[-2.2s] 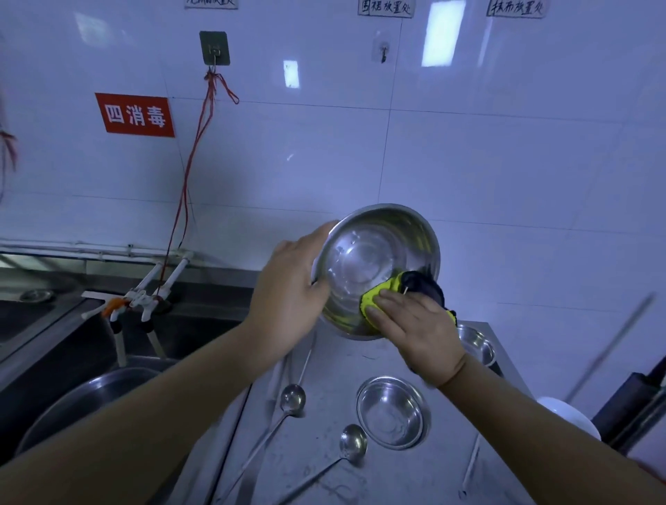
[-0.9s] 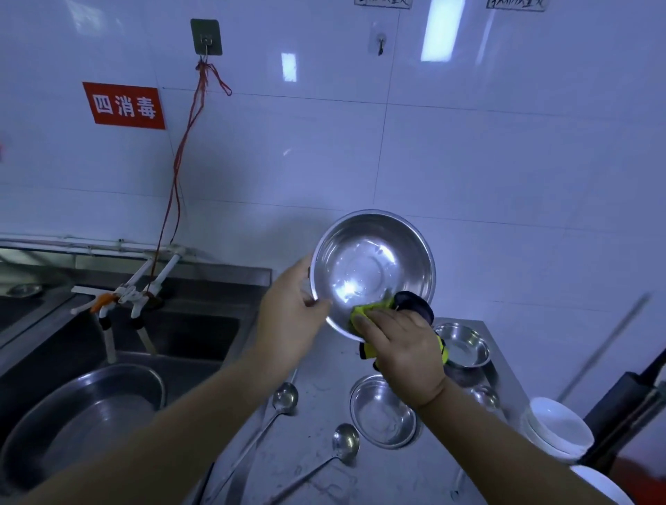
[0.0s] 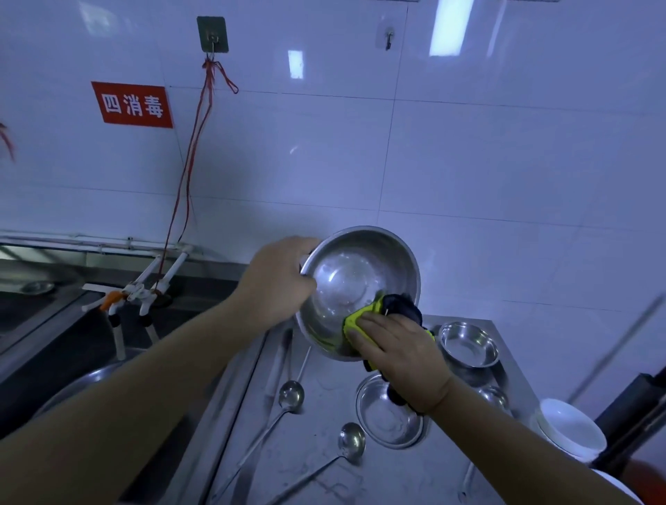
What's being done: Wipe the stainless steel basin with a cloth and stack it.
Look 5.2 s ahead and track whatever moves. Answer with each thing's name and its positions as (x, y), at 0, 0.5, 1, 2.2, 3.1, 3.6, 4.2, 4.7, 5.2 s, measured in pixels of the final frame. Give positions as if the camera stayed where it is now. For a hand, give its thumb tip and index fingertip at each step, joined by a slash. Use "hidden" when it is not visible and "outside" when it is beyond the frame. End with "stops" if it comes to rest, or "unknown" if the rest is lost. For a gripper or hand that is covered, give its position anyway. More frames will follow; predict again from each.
stainless steel basin: (358, 292) (364, 299) (354, 322) (338, 336) (354, 348) (363, 334) (376, 345) (369, 330) (374, 308)
yellow and black cloth: (381, 323) (383, 346) (368, 351) (381, 343) (384, 346) (398, 348) (394, 321) (402, 335) (409, 347)
left hand: (308, 283)/(337, 269) (317, 314)/(328, 305) (314, 321)/(318, 321) (288, 304)/(292, 312) (323, 321)/(324, 317) (322, 319)/(323, 311) (335, 338)/(350, 322) (343, 308)/(340, 298) (330, 289)/(315, 303)
right hand: (370, 332)/(354, 325) (376, 361)/(354, 340) (366, 307)/(385, 289) (390, 334)/(365, 309) (407, 319)/(401, 305) (416, 314)/(417, 304) (415, 319)/(405, 302) (419, 299)/(411, 292) (423, 319)/(436, 309)

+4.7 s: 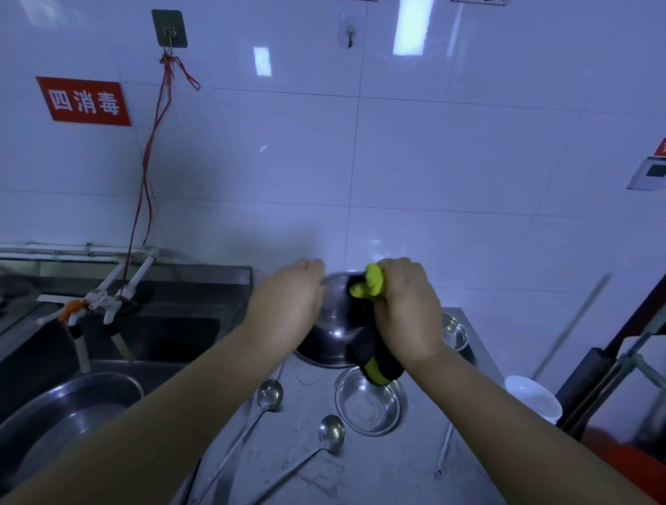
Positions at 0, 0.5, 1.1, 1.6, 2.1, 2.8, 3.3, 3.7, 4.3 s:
stainless steel basin: (339, 320) (344, 298) (358, 307) (342, 302) (335, 309) (328, 311) (329, 269) (320, 282) (306, 323)
yellow and black cloth: (371, 323) (378, 334) (404, 338) (385, 338) (360, 337) (360, 324) (345, 300) (359, 330) (323, 312)
left hand: (314, 300)/(309, 291) (300, 282)/(285, 296) (300, 318)/(302, 319) (310, 309)/(316, 304) (326, 305)/(339, 307) (312, 302)/(326, 302) (293, 282)/(297, 279) (276, 292)/(288, 285) (271, 311)/(283, 307)
right hand: (385, 287)/(378, 281) (391, 306)/(402, 296) (415, 306)/(429, 336) (398, 321)/(391, 288) (362, 284)/(337, 268) (345, 270)/(323, 253) (336, 305)/(314, 282) (371, 303)/(358, 273) (324, 327)/(299, 304)

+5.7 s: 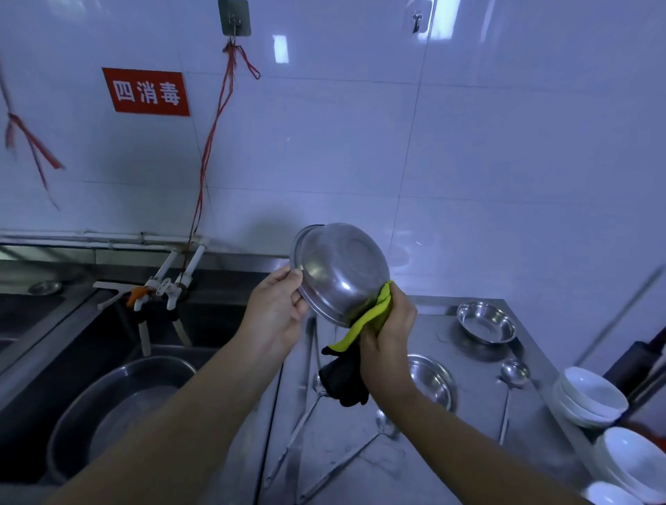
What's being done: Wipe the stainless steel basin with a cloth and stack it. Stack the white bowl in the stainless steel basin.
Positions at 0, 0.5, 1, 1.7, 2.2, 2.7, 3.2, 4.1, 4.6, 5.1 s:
stainless steel basin: (339, 274) (361, 356) (457, 323) (492, 314) (497, 326) stops
yellow and black cloth: (354, 344) (419, 447) (421, 483) stops
stack of white bowls: (612, 496) (612, 496) (612, 496) (612, 496) (612, 496) (612, 496) outside (562, 389) (501, 311) (485, 314)
left hand: (301, 273)/(303, 265) (345, 363)/(350, 355) (445, 335)/(454, 331) (474, 331)/(482, 331) (491, 347)/(499, 343) (554, 494)/(561, 472) outside/(589, 487) (582, 419)/(548, 379) (507, 324)/(492, 311) (486, 323)/(477, 315)
right hand: (375, 336)/(376, 296) (424, 414)/(416, 409) (504, 394)/(491, 392) (534, 372)/(522, 370) (551, 389)/(537, 392) outside/(651, 497) outside (599, 395)/(601, 394) (522, 310)/(522, 313) (502, 315)/(501, 316)

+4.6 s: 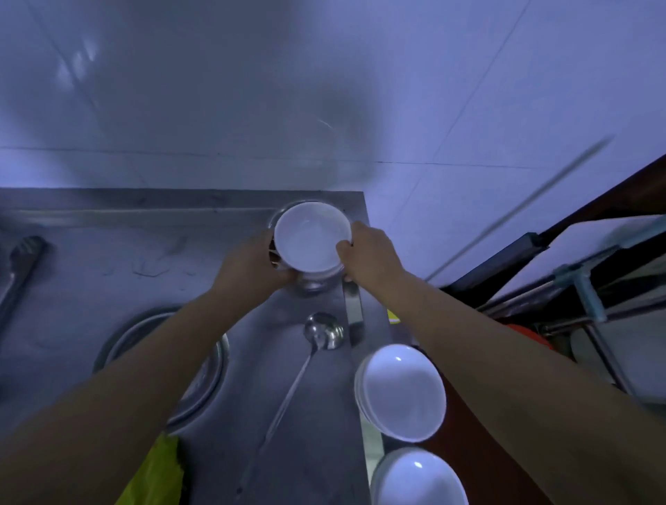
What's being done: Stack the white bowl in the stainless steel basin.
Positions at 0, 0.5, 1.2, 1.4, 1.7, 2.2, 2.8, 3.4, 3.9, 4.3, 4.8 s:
stack of white bowls: (418, 481) (418, 481) (418, 481) (418, 481) (418, 481) outside (289, 382) (314, 213) (312, 215) (313, 224) (313, 224)
left hand: (301, 276)/(290, 244) (299, 253)/(293, 233) (299, 311)/(290, 275) (303, 448)/(303, 391) outside/(357, 466) outside/(379, 501) (267, 454)/(254, 381) (293, 243)/(289, 215) (285, 244)/(274, 211) (317, 373)/(319, 319) (412, 452)/(376, 376)
right hand: (345, 242)/(349, 242) (336, 233)/(336, 234) (411, 286)/(405, 281) (467, 364)/(458, 357) (482, 479)/(475, 471) (460, 504)/(457, 488) (338, 380)/(343, 369) (342, 215)/(347, 217) (346, 211)/(353, 211) (411, 307)/(413, 306) (426, 384)/(442, 395)

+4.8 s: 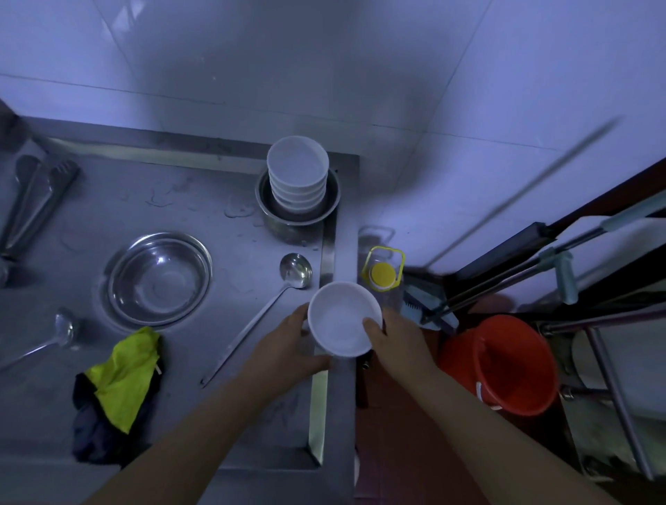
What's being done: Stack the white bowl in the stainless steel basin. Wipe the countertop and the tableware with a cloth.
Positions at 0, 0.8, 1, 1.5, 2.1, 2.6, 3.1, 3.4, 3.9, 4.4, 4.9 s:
yellow and black cloth: (118, 394) (118, 394) (118, 394) (118, 394) (118, 394) (118, 394) (136, 390) (143, 405) (118, 380) (135, 409) (123, 356)
stack of white bowls: (344, 319) (308, 141) (300, 119) (296, 137) stops
left hand: (336, 364)/(320, 302) (295, 172)/(284, 125) (287, 144)/(275, 103) (283, 155)/(275, 127) (222, 232)/(227, 205) (36, 438)/(42, 411) (54, 379)/(75, 367) (91, 385)/(93, 355) outside outside outside
right hand: (365, 317)/(377, 328) (341, 143)/(343, 161) (335, 123)/(335, 139) (327, 135)/(331, 153) (344, 230)/(347, 228) (250, 354)/(255, 352) (135, 355)/(134, 351) (133, 368)/(124, 333) (58, 398)/(70, 392) (92, 441)/(109, 417) (40, 370)/(91, 325)

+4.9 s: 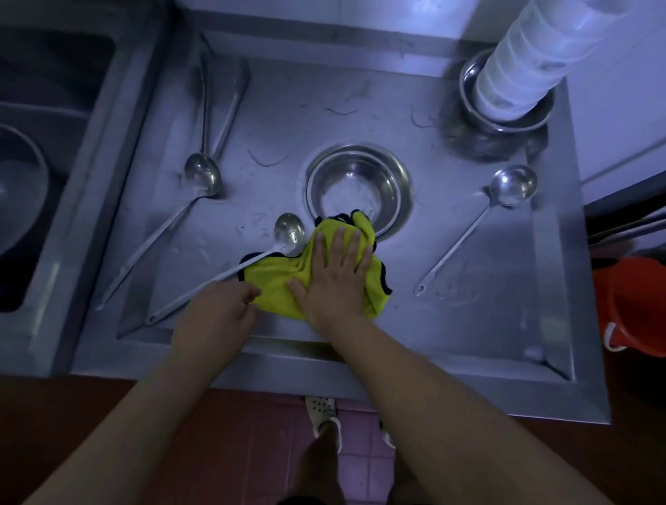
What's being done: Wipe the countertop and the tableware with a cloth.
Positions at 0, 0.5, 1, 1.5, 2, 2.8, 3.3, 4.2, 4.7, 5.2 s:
yellow and black cloth: (317, 273) (448, 369) (321, 346) (474, 358) (471, 265) (483, 294) (491, 200) (410, 178) (360, 128) (404, 164)
steel ladle: (468, 231) (468, 231) (468, 231) (468, 231) (478, 219) (469, 237) (407, 156) (363, 117) (315, 110) (344, 119)
left hand: (250, 306)/(254, 298) (333, 293)/(339, 282) (274, 314)/(278, 300) (377, 303)/(385, 286) (442, 265)/(426, 268) (440, 271)/(433, 272) (391, 206)/(387, 216) (353, 171)/(353, 177) (310, 175)/(309, 184) (337, 188)/(338, 200)
right hand: (291, 275)/(323, 234) (453, 401)/(457, 357) (301, 400)/(321, 355) (482, 366)/(503, 337) (460, 259)/(507, 231) (494, 292)/(513, 265) (472, 190)/(527, 146) (397, 150)/(437, 107) (349, 126)/(350, 79) (397, 148)/(406, 106)

